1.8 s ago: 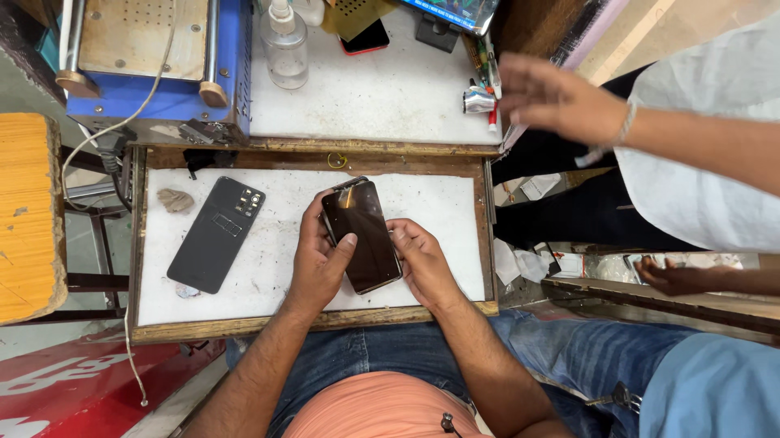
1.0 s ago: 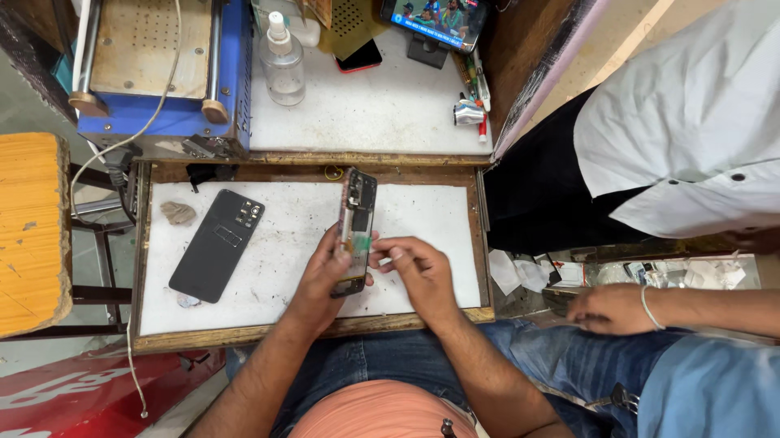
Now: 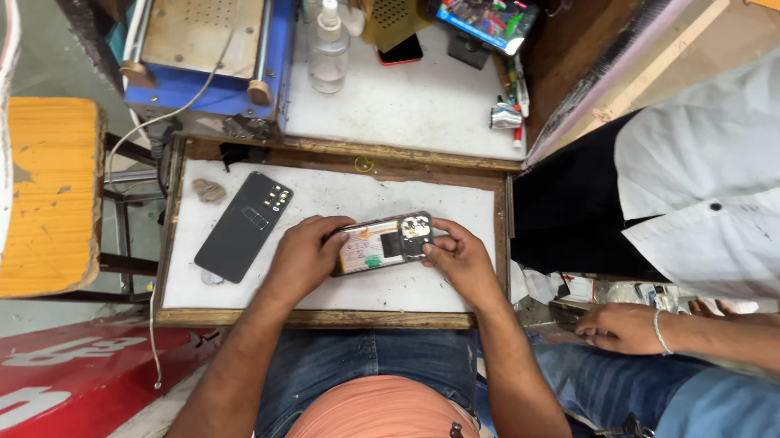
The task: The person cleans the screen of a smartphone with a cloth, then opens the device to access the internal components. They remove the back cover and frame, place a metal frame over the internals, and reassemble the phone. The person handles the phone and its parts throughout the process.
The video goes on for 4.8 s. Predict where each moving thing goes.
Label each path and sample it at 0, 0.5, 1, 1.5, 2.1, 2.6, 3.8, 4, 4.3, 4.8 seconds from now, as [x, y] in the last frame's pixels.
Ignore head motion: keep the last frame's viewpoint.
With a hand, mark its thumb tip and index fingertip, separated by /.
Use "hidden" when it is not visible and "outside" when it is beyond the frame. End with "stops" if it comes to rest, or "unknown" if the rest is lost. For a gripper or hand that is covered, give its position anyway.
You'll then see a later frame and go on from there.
maroon patterned back cover with black inside: [244, 226] [254, 213] [260, 209] [255, 213] [386, 254] [319, 204] [320, 216] [320, 215] [323, 218] [325, 232]
small maroon camera lens cover: hidden hidden hidden hidden [414, 236] [414, 247] [415, 248] [413, 248] [414, 250] [439, 217]
left hand: [346, 237]/[349, 223] [259, 226]/[249, 211] [267, 233]/[238, 189] [237, 236]/[232, 211] [363, 273]/[378, 257] [293, 235]/[303, 213] [307, 246]/[312, 223] [307, 246]/[311, 223] [311, 245]/[315, 224] [252, 229]/[237, 207]
right hand: [426, 249]/[427, 224] [442, 252]/[444, 230] [429, 243]/[428, 228] [429, 242]/[426, 230] [432, 248]/[428, 235] [421, 263]/[422, 239] [421, 260]/[421, 239] [419, 258]/[420, 236] [422, 259]/[428, 243] [445, 223]/[447, 218]

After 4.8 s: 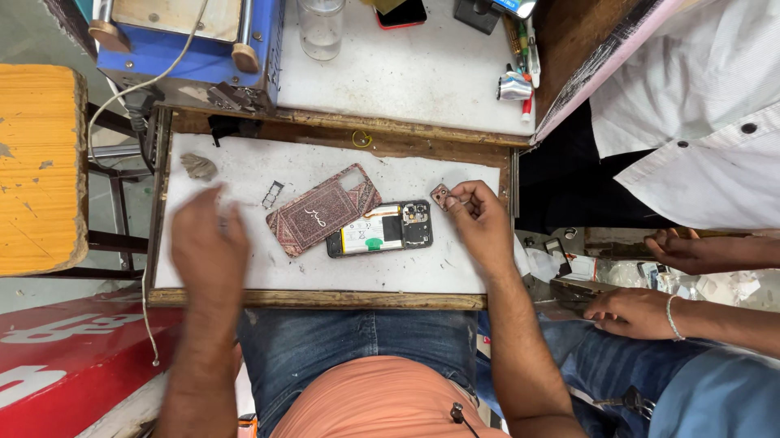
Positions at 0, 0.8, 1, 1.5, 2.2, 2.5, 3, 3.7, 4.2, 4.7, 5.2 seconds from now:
left hand: [245, 207]/[228, 184] [208, 201]/[204, 199] [204, 200]/[198, 206] [198, 202]/[195, 206] [193, 211]/[189, 206] [199, 206]/[190, 203] [204, 194]/[190, 194] [203, 199]/[197, 195] [206, 192]/[199, 192] [200, 194]/[194, 190] [203, 198]/[193, 192]

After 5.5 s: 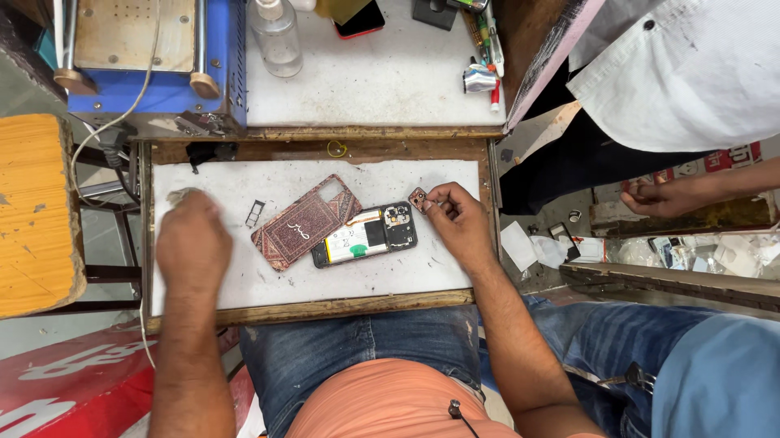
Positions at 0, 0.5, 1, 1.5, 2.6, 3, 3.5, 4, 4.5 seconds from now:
maroon patterned back cover with black inside: [306, 223] [306, 223] [306, 223] [305, 208] [157, 223] [167, 199] [170, 222] stops
small maroon camera lens cover: [418, 198] [423, 197] [418, 198] [418, 199] [431, 207] [429, 210] [428, 211] stops
left hand: [218, 204]/[213, 207] [369, 188]/[378, 180] [366, 183]/[372, 177] [313, 255]/[307, 205] [195, 264]/[155, 231] [226, 242]/[210, 225] [258, 232]/[244, 232] [255, 231]/[244, 233] [372, 193]/[374, 189]
right hand: [426, 206]/[428, 202] [431, 203]/[434, 195] [426, 205]/[426, 193] [432, 201]/[429, 191] [446, 203]/[440, 198] [444, 208]/[438, 201] [442, 207]/[435, 201] stops

